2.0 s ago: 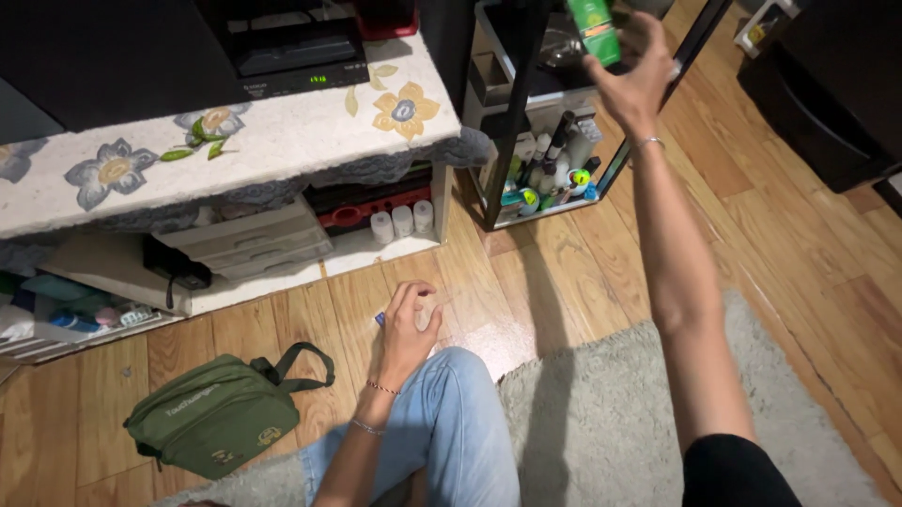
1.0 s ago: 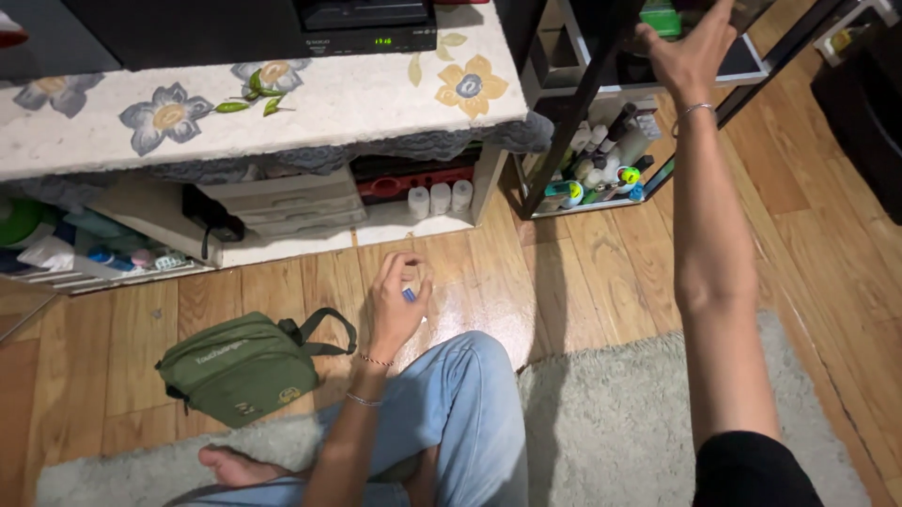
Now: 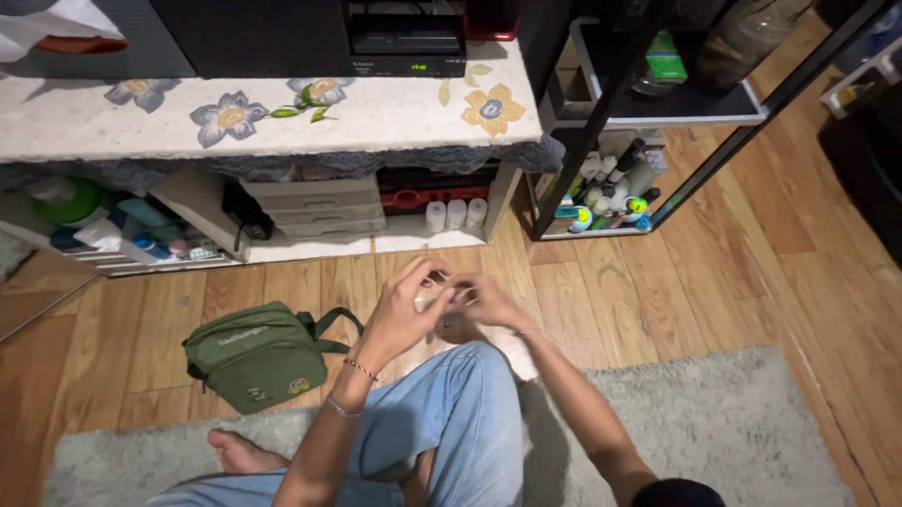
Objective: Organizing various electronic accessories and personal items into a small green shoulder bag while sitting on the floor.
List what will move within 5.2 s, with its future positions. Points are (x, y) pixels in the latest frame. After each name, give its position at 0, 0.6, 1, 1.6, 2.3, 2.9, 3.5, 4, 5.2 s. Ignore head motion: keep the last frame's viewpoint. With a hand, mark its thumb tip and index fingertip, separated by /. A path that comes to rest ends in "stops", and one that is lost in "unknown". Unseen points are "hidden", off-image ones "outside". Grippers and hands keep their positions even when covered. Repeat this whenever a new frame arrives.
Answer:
blue USB flash drive: (459, 294) (687, 44) (671, 40) (639, 76) hidden hidden hidden hidden hidden
green shoulder bag: (257, 358) (257, 358) (257, 358) (257, 358) (249, 367) (296, 382) (309, 380) (255, 382) (228, 399)
left hand: (450, 290)/(447, 271) (473, 275)/(471, 257) (460, 271)/(457, 255) (325, 304)/(317, 291) (198, 368)/(175, 346) (251, 419)/(245, 399) (272, 348)/(258, 349) (165, 290)/(138, 283) outside
right hand: (449, 307)/(447, 288) (683, 55)/(699, 64) (674, 45)/(703, 40) (573, 208)/(580, 210) (282, 340)/(278, 307) (360, 378)/(352, 369) (348, 383)/(345, 371) (335, 369)/(336, 357) (316, 274)/(301, 260)

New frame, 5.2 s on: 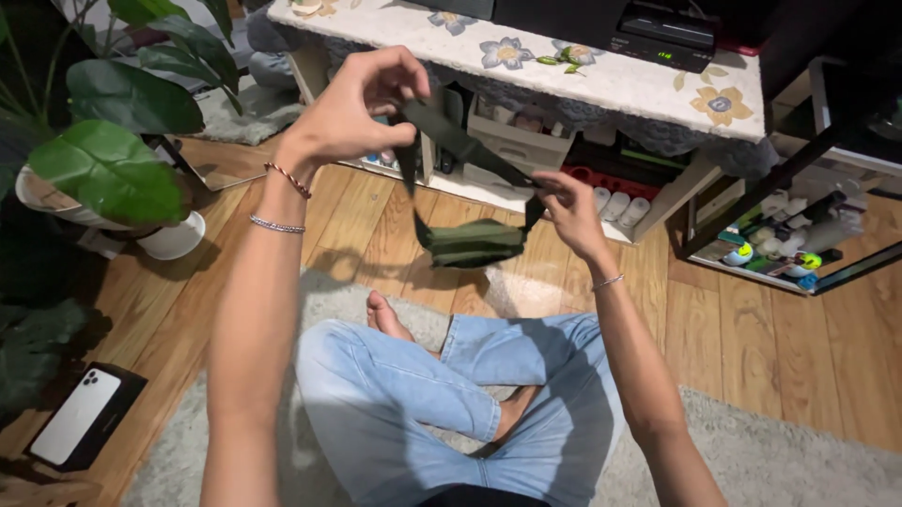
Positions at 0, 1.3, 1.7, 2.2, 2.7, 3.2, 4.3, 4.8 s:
green shoulder bag: (475, 244) (450, 272) (461, 278) (462, 269) (468, 278) (440, 268) (402, 238) (384, 261)
left hand: (417, 133)/(421, 101) (379, 86)/(365, 105) (361, 143)/(371, 135) (376, 116)/(382, 110) (380, 109)/(383, 90) (453, 158)/(441, 140) (402, 90)/(385, 71) (369, 20)/outside
right hand: (540, 195)/(532, 180) (487, 255)/(488, 242) (505, 251)/(519, 249) (515, 237)/(515, 232) (519, 234)/(518, 228) (486, 154)/(503, 110) (570, 56)/(572, 53) (627, 89)/(630, 83)

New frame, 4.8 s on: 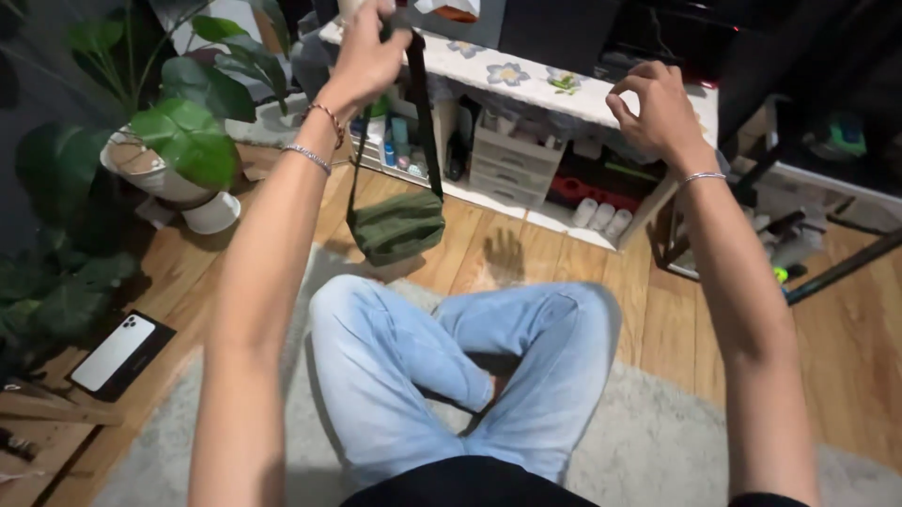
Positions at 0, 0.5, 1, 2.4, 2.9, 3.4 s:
green shoulder bag: (397, 227) (483, 266) (722, 231) outside outside outside
left hand: (405, 30)/(389, 13) (603, 72)/(577, 76) (661, 126)/(650, 111) outside unknown
right hand: (612, 100)/(615, 96) (632, 174)/(645, 113) (763, 140)/(794, 152) outside unknown

